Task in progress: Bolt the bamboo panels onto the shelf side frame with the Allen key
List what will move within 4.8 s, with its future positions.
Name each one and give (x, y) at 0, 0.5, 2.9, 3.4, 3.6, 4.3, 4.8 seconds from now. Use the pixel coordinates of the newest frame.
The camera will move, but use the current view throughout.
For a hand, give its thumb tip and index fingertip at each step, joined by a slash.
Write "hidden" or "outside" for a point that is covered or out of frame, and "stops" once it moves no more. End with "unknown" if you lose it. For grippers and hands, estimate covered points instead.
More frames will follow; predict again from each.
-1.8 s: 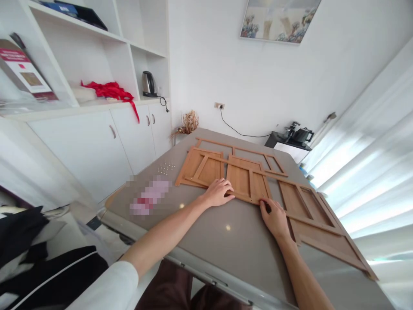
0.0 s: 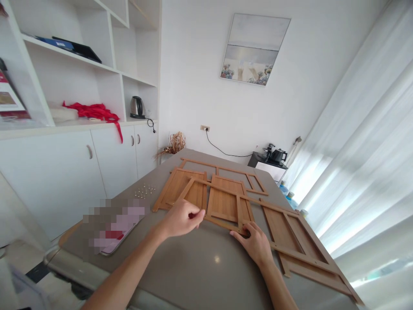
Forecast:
ladder-shaped bamboo side frame: (239, 212) (241, 209) (259, 201) (258, 218) (254, 229) (240, 275) (250, 265)
dark metal Allen key: hidden hidden hidden hidden hidden (278, 247) (303, 229)
left hand: (202, 213)/(193, 227) (196, 224)/(193, 214) (282, 252)/(281, 238) unknown
right hand: (233, 231)/(244, 234) (235, 229)/(245, 232) (264, 217)/(260, 217) (280, 248)/(272, 238) unknown

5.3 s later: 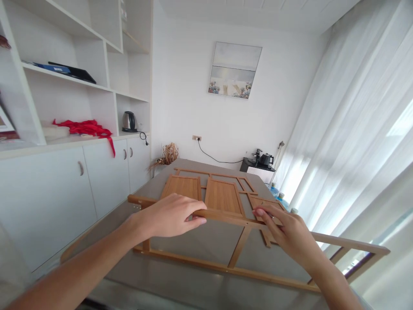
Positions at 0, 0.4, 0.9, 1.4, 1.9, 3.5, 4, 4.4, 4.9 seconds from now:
bamboo shelf panel: (224, 197) (224, 197) (224, 197) (224, 197) (224, 197) (227, 203) (224, 203) (229, 210) (231, 209)
dark metal Allen key: (274, 215) (270, 215) (277, 217) (275, 221) (260, 222) (261, 222) (258, 205) hidden hidden
left hand: (202, 218)/(196, 220) (202, 219)/(193, 218) (196, 230)/(204, 214) (199, 232)/(193, 224) (214, 282)/(208, 281) (218, 197)/(214, 195) (226, 184)/(225, 183) (241, 189)/(239, 186) (243, 191)/(241, 189)
right hand: (262, 213)/(255, 212) (256, 210)/(254, 214) (257, 213)/(256, 217) (259, 219)/(262, 219) (243, 219)/(245, 226) (246, 219)/(246, 227) (252, 203)/(253, 216) (252, 197)/(255, 205) (245, 204)/(254, 210)

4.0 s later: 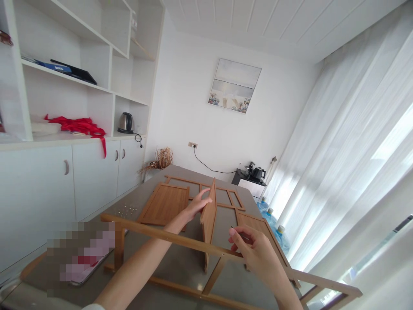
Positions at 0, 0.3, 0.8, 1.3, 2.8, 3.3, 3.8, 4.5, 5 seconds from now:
ladder-shaped bamboo side frame: (214, 276) (214, 275) (214, 274) (214, 273) hidden (212, 264) (213, 269) (220, 269) (220, 267)
bamboo shelf panel: (209, 220) (211, 229) (213, 229) (212, 228) hidden (205, 214) (212, 223) (220, 216) (214, 214)
left hand: (213, 200)/(212, 199) (226, 207)/(225, 204) (227, 211)/(226, 208) (222, 213)/(223, 209) unknown
right hand: (230, 229)/(231, 241) (232, 222)/(235, 230) (225, 227)/(234, 235) (223, 230)/(231, 239) unknown

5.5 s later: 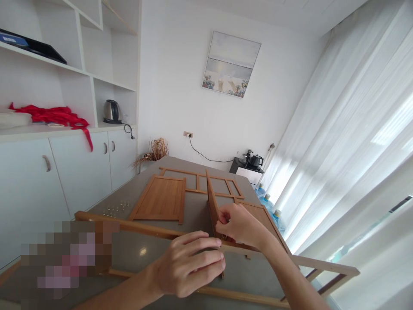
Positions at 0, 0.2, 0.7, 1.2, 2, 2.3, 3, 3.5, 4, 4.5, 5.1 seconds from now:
ladder-shaped bamboo side frame: (216, 270) (217, 270) (217, 253) (214, 252) (217, 262) stops
small metal bolt: (221, 256) (221, 256) (220, 256) (220, 258) (221, 251) (220, 250) (221, 248) (220, 249) (220, 251) stops
left hand: (218, 265)/(225, 264) (218, 269)/(224, 269) (218, 259)/(224, 269) (216, 266)/(219, 270) (215, 268)/(223, 266) (217, 266)/(223, 265) (214, 260)/(223, 255) (213, 257)/(219, 258) (211, 268)/(220, 264) (215, 268)/(224, 261) (216, 261)/(224, 258)
right hand: (223, 229)/(228, 227) (224, 226)/(230, 223) (227, 222)/(234, 219) (231, 219)/(236, 221) (229, 218)/(235, 221) (226, 219)/(232, 223) stops

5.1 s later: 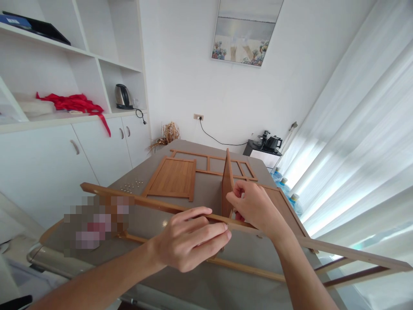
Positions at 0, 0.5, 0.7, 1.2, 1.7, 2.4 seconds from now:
ladder-shaped bamboo side frame: (223, 241) (215, 244) (215, 245) stops
bamboo shelf panel: (228, 186) (225, 188) (223, 188) (221, 189) (216, 186) (214, 185)
left hand: (220, 237)/(230, 236) (223, 237)/(225, 235) (225, 237)/(224, 230) (226, 238)/(221, 218) (218, 232)/(223, 221) (218, 227)/(228, 216)
right hand: (234, 199)/(240, 201) (232, 199)/(239, 202) (232, 200)/(237, 203) (230, 199)/(236, 204) (227, 201)/(234, 207) (221, 195)/(233, 208)

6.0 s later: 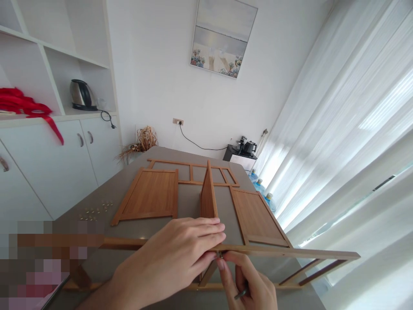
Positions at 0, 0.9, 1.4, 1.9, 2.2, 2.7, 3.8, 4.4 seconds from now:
ladder-shaped bamboo side frame: (210, 270) (210, 281) (208, 284) (209, 285) (208, 285) (204, 288) stops
bamboo shelf panel: (208, 200) (209, 204) (207, 204) (207, 209) stops
dark metal Allen key: (242, 294) (241, 291) (237, 291) (244, 285) (227, 271) (221, 268) (222, 264) (224, 269)
left hand: (215, 252)/(230, 239) (217, 256)/(222, 263) (219, 260)/(217, 268) stops
right hand: (221, 262)/(221, 263) (222, 260)/(221, 268) (219, 268)/(218, 272) (245, 294)/(232, 287) (229, 289)/(223, 283) (226, 282)/(218, 273) (221, 280)/(215, 271) (225, 285)/(216, 274)

